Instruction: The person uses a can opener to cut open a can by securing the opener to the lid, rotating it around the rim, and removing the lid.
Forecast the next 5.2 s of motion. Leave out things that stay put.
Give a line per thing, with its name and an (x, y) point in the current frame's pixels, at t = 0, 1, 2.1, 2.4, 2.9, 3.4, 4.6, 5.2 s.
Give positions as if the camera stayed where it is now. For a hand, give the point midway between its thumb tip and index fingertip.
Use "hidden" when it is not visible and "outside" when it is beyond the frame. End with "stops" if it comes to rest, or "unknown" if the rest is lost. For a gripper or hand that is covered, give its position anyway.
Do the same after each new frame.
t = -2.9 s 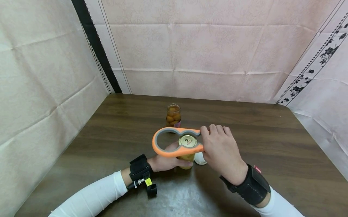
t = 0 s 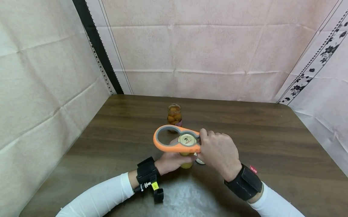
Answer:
orange and gray jar opener: (183, 139) (182, 140) (182, 141) (182, 142) (182, 143) (182, 143) (181, 146) (181, 146)
left hand: (197, 148) (197, 149) (196, 147) (196, 148) (194, 148) (194, 147) (190, 142) (189, 138)
right hand: (204, 143) (203, 141) (203, 138) (203, 137) (201, 137) (200, 136) (192, 133) (191, 132)

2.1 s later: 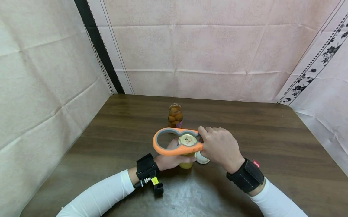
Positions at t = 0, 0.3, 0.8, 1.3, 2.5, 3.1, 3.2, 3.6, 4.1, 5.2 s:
left hand: (197, 147) (196, 148) (195, 148) (195, 147) (191, 141) (190, 138) (190, 137) (190, 137) (196, 155) (195, 150)
right hand: (204, 138) (204, 137) (202, 137) (201, 136) (193, 133) (192, 132) (191, 132) (189, 131) (189, 128) (184, 129)

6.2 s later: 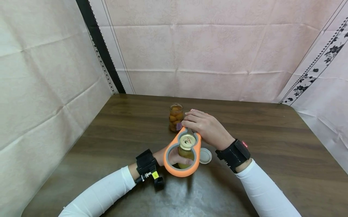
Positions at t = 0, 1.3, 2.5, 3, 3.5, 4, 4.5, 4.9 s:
orange and gray jar opener: (185, 148) (187, 148) (188, 143) (193, 134) (192, 133) (196, 126) (202, 126) (205, 128)
gold jar lid with white underside: (188, 141) (188, 141) (188, 137) (193, 132) (195, 131) (200, 131) (205, 131) (208, 135)
left hand: (196, 145) (197, 150) (196, 151) (195, 155) stops
right hand: (184, 127) (180, 127) (179, 131) (182, 129) (187, 133) (198, 133) (202, 136) (208, 143)

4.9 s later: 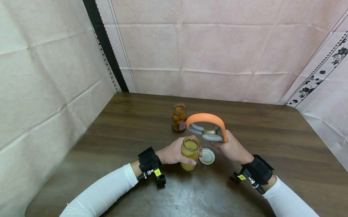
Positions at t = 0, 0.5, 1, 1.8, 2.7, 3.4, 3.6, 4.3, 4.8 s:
orange and gray jar opener: (208, 129) (211, 131) (213, 132) (219, 133) (219, 133) (219, 133) (219, 133) (220, 132) (223, 130)
glass jar of yellow fruit: (190, 154) (190, 154) (190, 154) (190, 154) (190, 154) (191, 152) (191, 149) (195, 141) (197, 137)
gold jar lid with white underside: (212, 136) (214, 137) (214, 137) (219, 133) (219, 133) (219, 133) (219, 133) (220, 132) (223, 130)
left hand: (198, 156) (198, 156) (198, 156) (197, 156) (198, 155) (199, 151) (199, 149) (203, 139) (205, 133)
right hand: (211, 143) (215, 148) (216, 150) (220, 152) (216, 154) (216, 154) (216, 154) (216, 152) (218, 149)

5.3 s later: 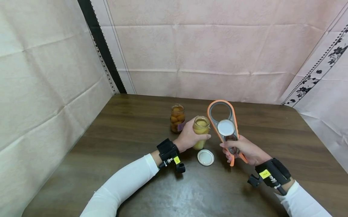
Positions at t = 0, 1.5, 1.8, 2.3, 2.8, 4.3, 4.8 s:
orange and gray jar opener: (226, 128) (229, 126) (228, 126) (229, 125) (230, 124) (218, 130) (211, 135)
glass jar of yellow fruit: (200, 133) (202, 125) (201, 124) stops
gold jar lid with white underside: (226, 127) (229, 126) (229, 126) (229, 125) (230, 123) (218, 130) (213, 137)
left hand: (208, 129) (209, 120) (208, 119) (210, 118) (210, 118) (202, 120) (198, 122)
right hand: (221, 146) (224, 142) (223, 143) (224, 142) (223, 141) (215, 149) (210, 150)

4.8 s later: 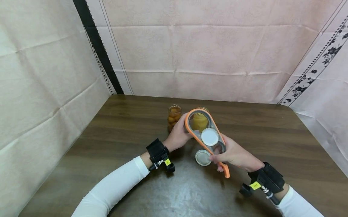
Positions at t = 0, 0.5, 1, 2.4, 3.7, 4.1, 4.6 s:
orange and gray jar opener: (208, 136) (201, 143) (199, 144) (192, 148) (183, 151) (181, 154) (181, 157)
gold jar lid with white underside: (210, 137) (204, 143) (201, 144) (193, 146) (184, 148) (182, 152) (182, 153)
left hand: (195, 122) (189, 129) (184, 132) (161, 125) (158, 125) stops
right hand: (207, 150) (206, 156) (205, 155) (198, 155) (194, 157) (193, 163) (193, 166)

